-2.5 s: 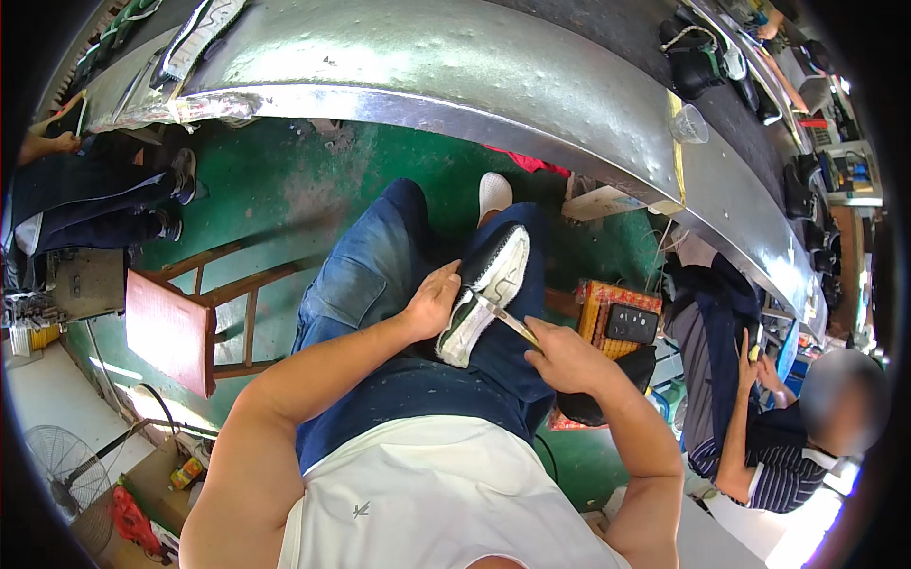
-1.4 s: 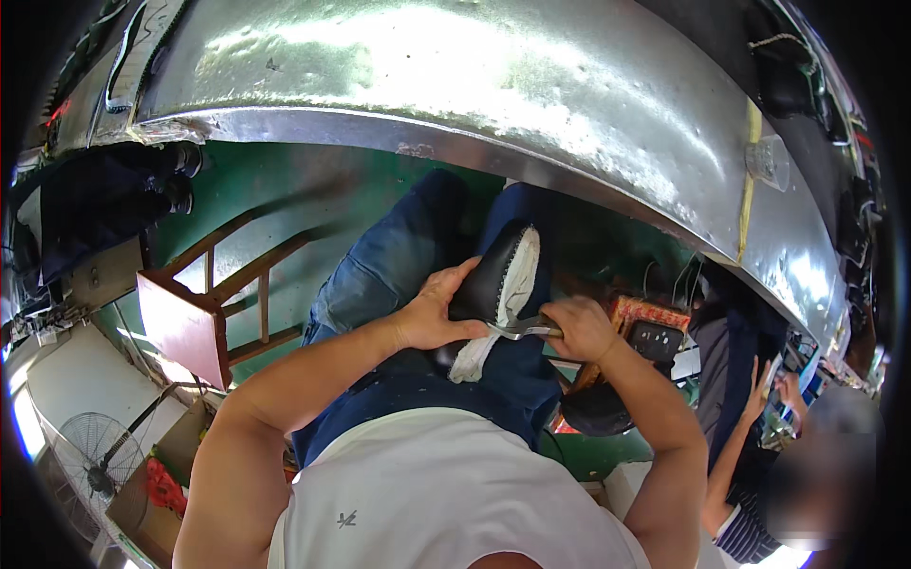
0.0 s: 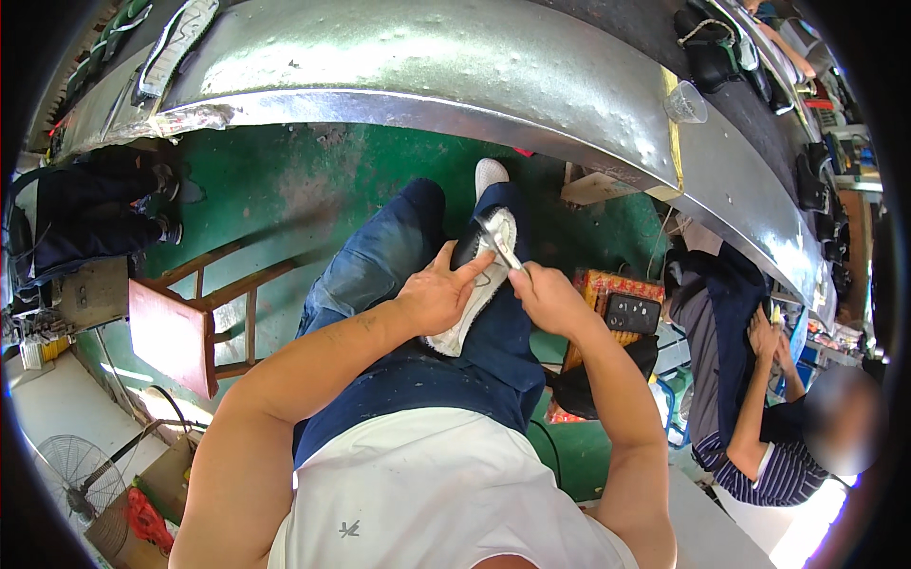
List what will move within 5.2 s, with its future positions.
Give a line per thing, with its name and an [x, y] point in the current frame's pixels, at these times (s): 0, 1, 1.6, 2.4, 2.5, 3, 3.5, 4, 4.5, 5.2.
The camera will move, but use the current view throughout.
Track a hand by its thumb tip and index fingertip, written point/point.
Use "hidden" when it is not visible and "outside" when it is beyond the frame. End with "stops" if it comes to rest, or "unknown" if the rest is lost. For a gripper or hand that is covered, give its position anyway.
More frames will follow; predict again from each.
black ankle boot with white insole: [471, 284] [466, 281] [466, 282] [462, 279] [463, 281] [481, 284] [478, 286] [474, 282] [469, 276] [485, 138]
metal lasting pliers with yellowish handles: [503, 250] [505, 331] [485, 330] [479, 327] [480, 334] [483, 361] [495, 362] [479, 341] [522, 328] [523, 331]
left hand: [469, 283]/[489, 251] [479, 289]/[462, 231] [473, 288]/[458, 236] [470, 289]/[450, 231] [470, 294]/[448, 233] [468, 318]/[449, 251] [454, 338]/[440, 266] [451, 347]/[438, 258] [483, 258]/[461, 237] [419, 97]/[492, 112]
right hand: [519, 268]/[523, 279] [514, 365]/[524, 364] [499, 353]/[502, 326] [486, 345]/[498, 334] [489, 355]/[501, 342] [507, 379]/[515, 370] [512, 385]/[517, 373] [482, 361]/[498, 357] [528, 338]/[510, 348] [516, 337]/[515, 346]

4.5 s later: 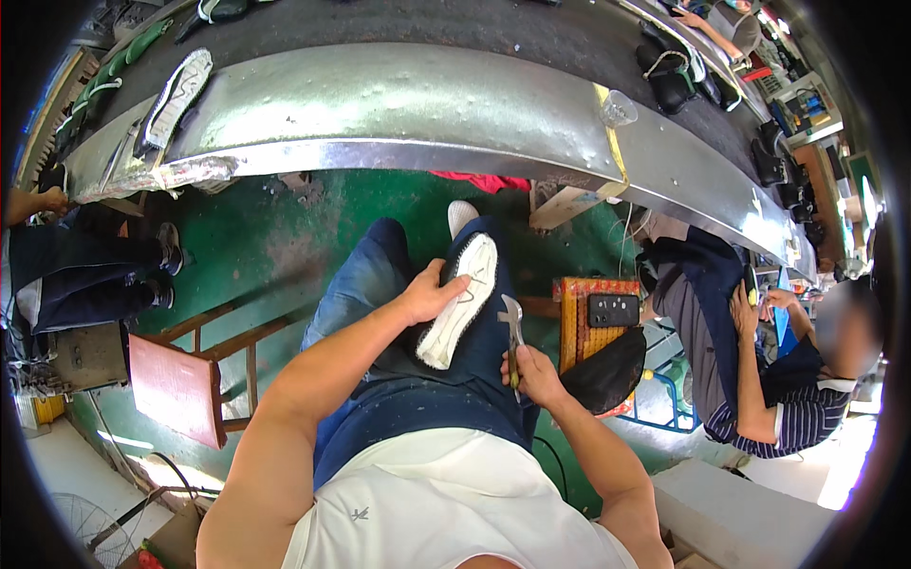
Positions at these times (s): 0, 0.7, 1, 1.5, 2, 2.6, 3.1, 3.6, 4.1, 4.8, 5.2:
black ankle boot with white insole: [457, 300] [456, 163] [439, 115] [453, 75] [451, 85] [448, 72] [468, 12] [505, 5] stops
metal lasting pliers with yellowish handles: [512, 339] [515, 341] [548, 203] [547, 118] [560, 123] stops
left hand: [467, 280]/[445, 267] [402, 136]/[458, 143] [389, 108]/[447, 107] [406, 69]/[456, 71] [398, 84]/[459, 86] [401, 72]/[451, 73] outside/[459, 9] outside/[416, 2] [328, 264]/[315, 246] [257, 302]/[243, 274] [303, 364]/[289, 336]
right hand: [520, 346]/[505, 360] [508, 347]/[510, 358] [552, 232]/[572, 208] [560, 131]/[575, 115] [458, 154]/[490, 61] [436, 125]/[487, 71] [546, 133]/[571, 112] [538, 139]/[563, 121] [530, 193]/[538, 167] [574, 349]/[585, 356] [552, 394]/[563, 387]

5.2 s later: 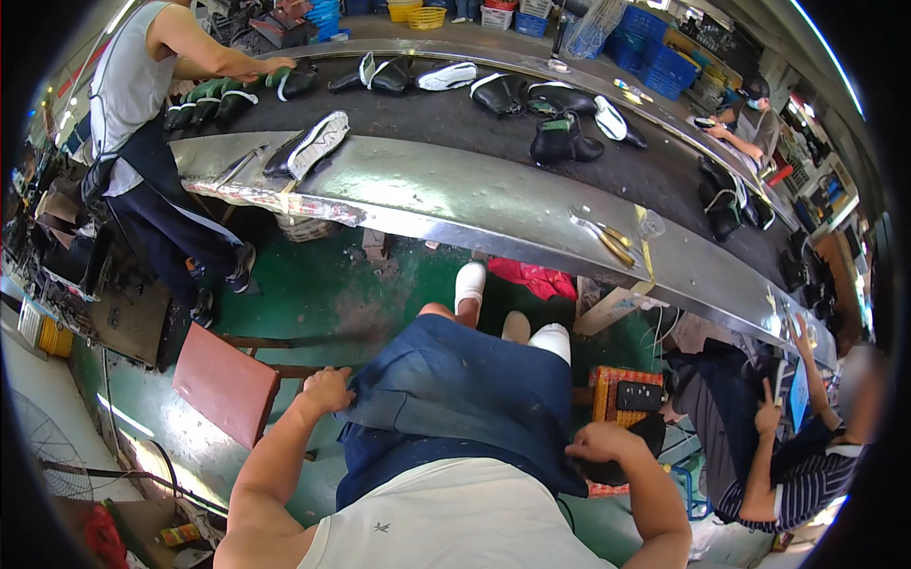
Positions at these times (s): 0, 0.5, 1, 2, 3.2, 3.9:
metal lasting pliers with yellowish handles: [604, 236] [604, 236] [604, 236] [604, 236] [502, 289] [466, 242]
black ankle boot with white insole: [387, 74] [387, 74] [387, 74] [409, 90] [419, 182] [422, 188]
left hand: [354, 397]/[346, 372] [405, 217]/[406, 211] [403, 104]/[399, 117] [375, 108]/[362, 124] [434, 151]/[423, 171] [440, 153]/[418, 168]
right hand: [568, 454]/[578, 452] [602, 256]/[613, 234] [599, 255]/[606, 232] [591, 251]/[598, 231] [500, 324]/[498, 321] [461, 267]/[466, 276]

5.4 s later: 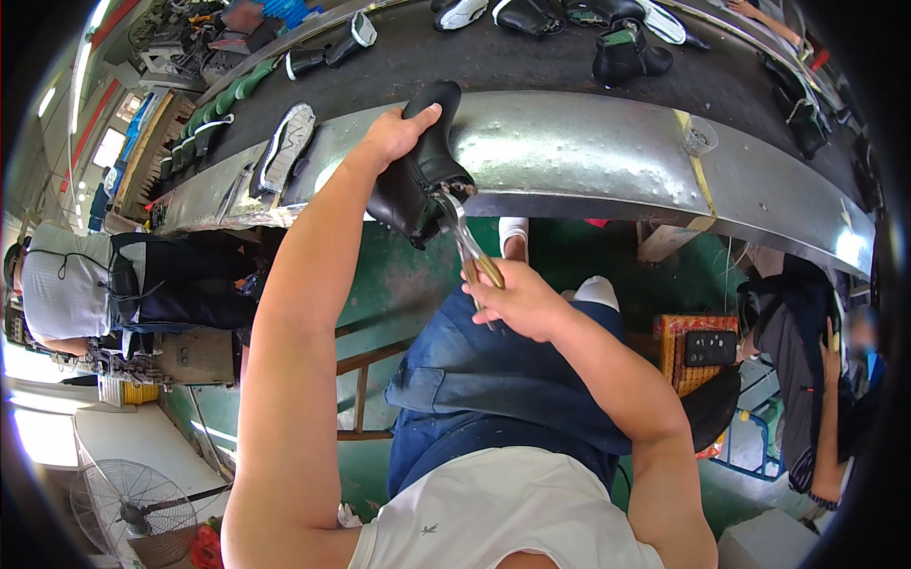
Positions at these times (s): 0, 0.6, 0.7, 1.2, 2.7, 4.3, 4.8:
metal lasting pliers with yellowish handles: [470, 248] [565, 303] [571, 294] [527, 329] [525, 327] [508, 314] [526, 366]
black ankle boot with white insole: [420, 166] [433, 176] [474, 198] [493, 321] [492, 331] [476, 334] [466, 340]
left hand: [439, 107]/[407, 120] [453, 137]/[412, 121] [483, 218]/[453, 149] [467, 322]/[436, 269] [495, 337]/[483, 262] [466, 301]/[461, 270] [460, 328]/[449, 289]
right hand: [466, 285]/[462, 283] [562, 323]/[551, 323] [580, 293]/[554, 307] [499, 338]/[503, 324] [529, 356]/[525, 351] [514, 335]/[519, 324] [530, 394]/[529, 372]

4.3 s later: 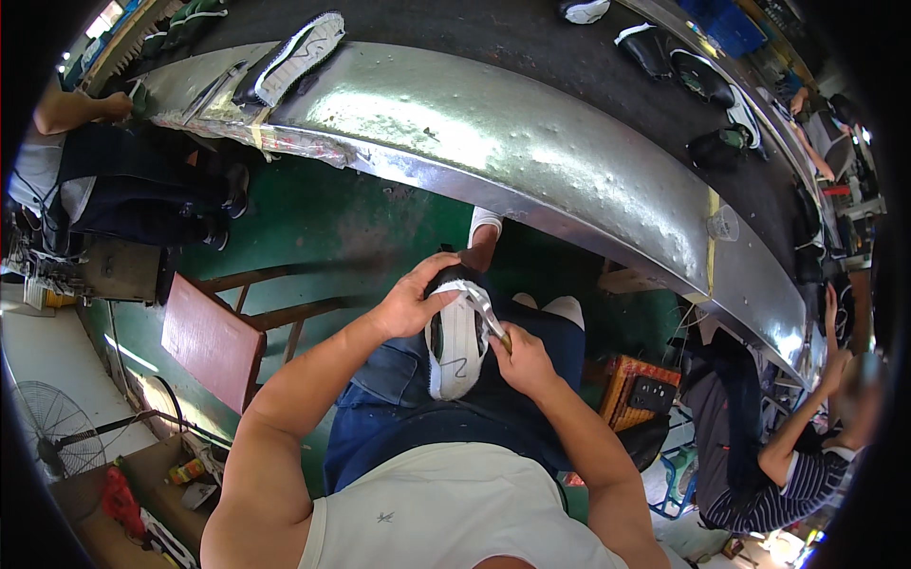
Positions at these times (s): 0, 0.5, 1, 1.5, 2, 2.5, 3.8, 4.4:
metal lasting pliers with yellowish handles: [490, 319] [506, 383] [509, 319] [529, 376] [561, 406] [533, 381] [560, 352] [528, 369]
black ankle boot with white insole: [455, 333] [453, 344] [471, 338] [495, 355] [526, 357] [519, 360] [516, 346] [514, 353]
left hand: [453, 296]/[456, 261] [450, 329]/[448, 284] [461, 361]/[443, 311] [463, 374]/[476, 322] [506, 392]/[493, 331] [501, 392]/[484, 338] [504, 357]/[514, 327] [496, 380]/[481, 331]
right hand: [491, 342]/[498, 332] [504, 411]/[506, 389] [504, 345]/[499, 344] [507, 384]/[511, 359] [553, 439]/[552, 418] [552, 414]/[559, 398] [563, 376]/[567, 381] [542, 381]/[544, 388]

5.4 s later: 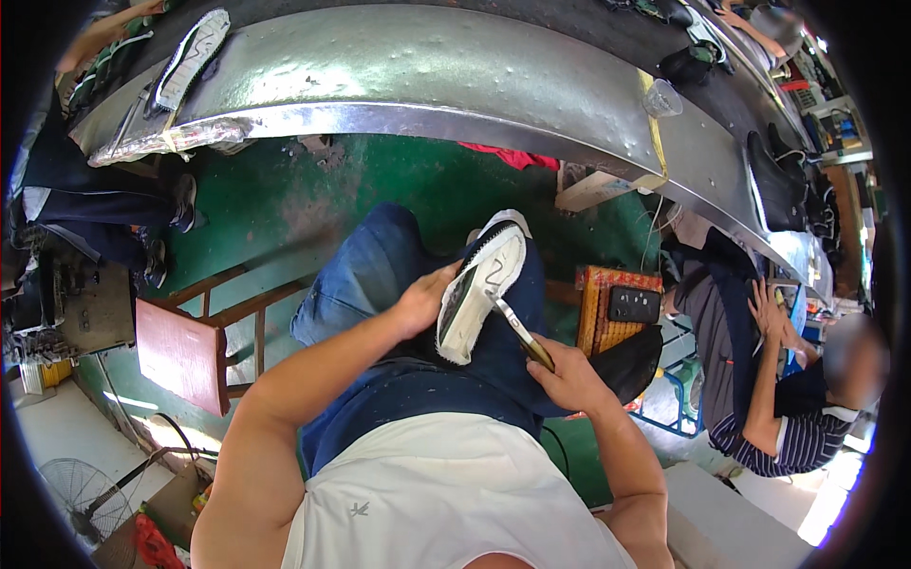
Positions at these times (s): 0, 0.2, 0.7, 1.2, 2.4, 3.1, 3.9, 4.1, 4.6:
metal lasting pliers with yellowish handles: [520, 330] [515, 324] [509, 317] [503, 312] [506, 249] [491, 345] [496, 351] [501, 349] [502, 322]
left hand: [453, 267]/[469, 265] [453, 282]/[463, 265] [461, 303]/[456, 268] [474, 299]/[455, 251] [468, 293]/[456, 243] [476, 287]/[456, 247] [479, 295]/[453, 247] [468, 329]/[451, 267] [473, 324]/[451, 257]
right hand: [531, 367]/[529, 341] [529, 364]/[526, 325] [537, 350]/[546, 336] [522, 338]/[527, 304] [514, 279]/[514, 294] [512, 370]/[514, 339] [512, 373]/[525, 357] [517, 365]/[526, 365] [513, 346]/[516, 344]

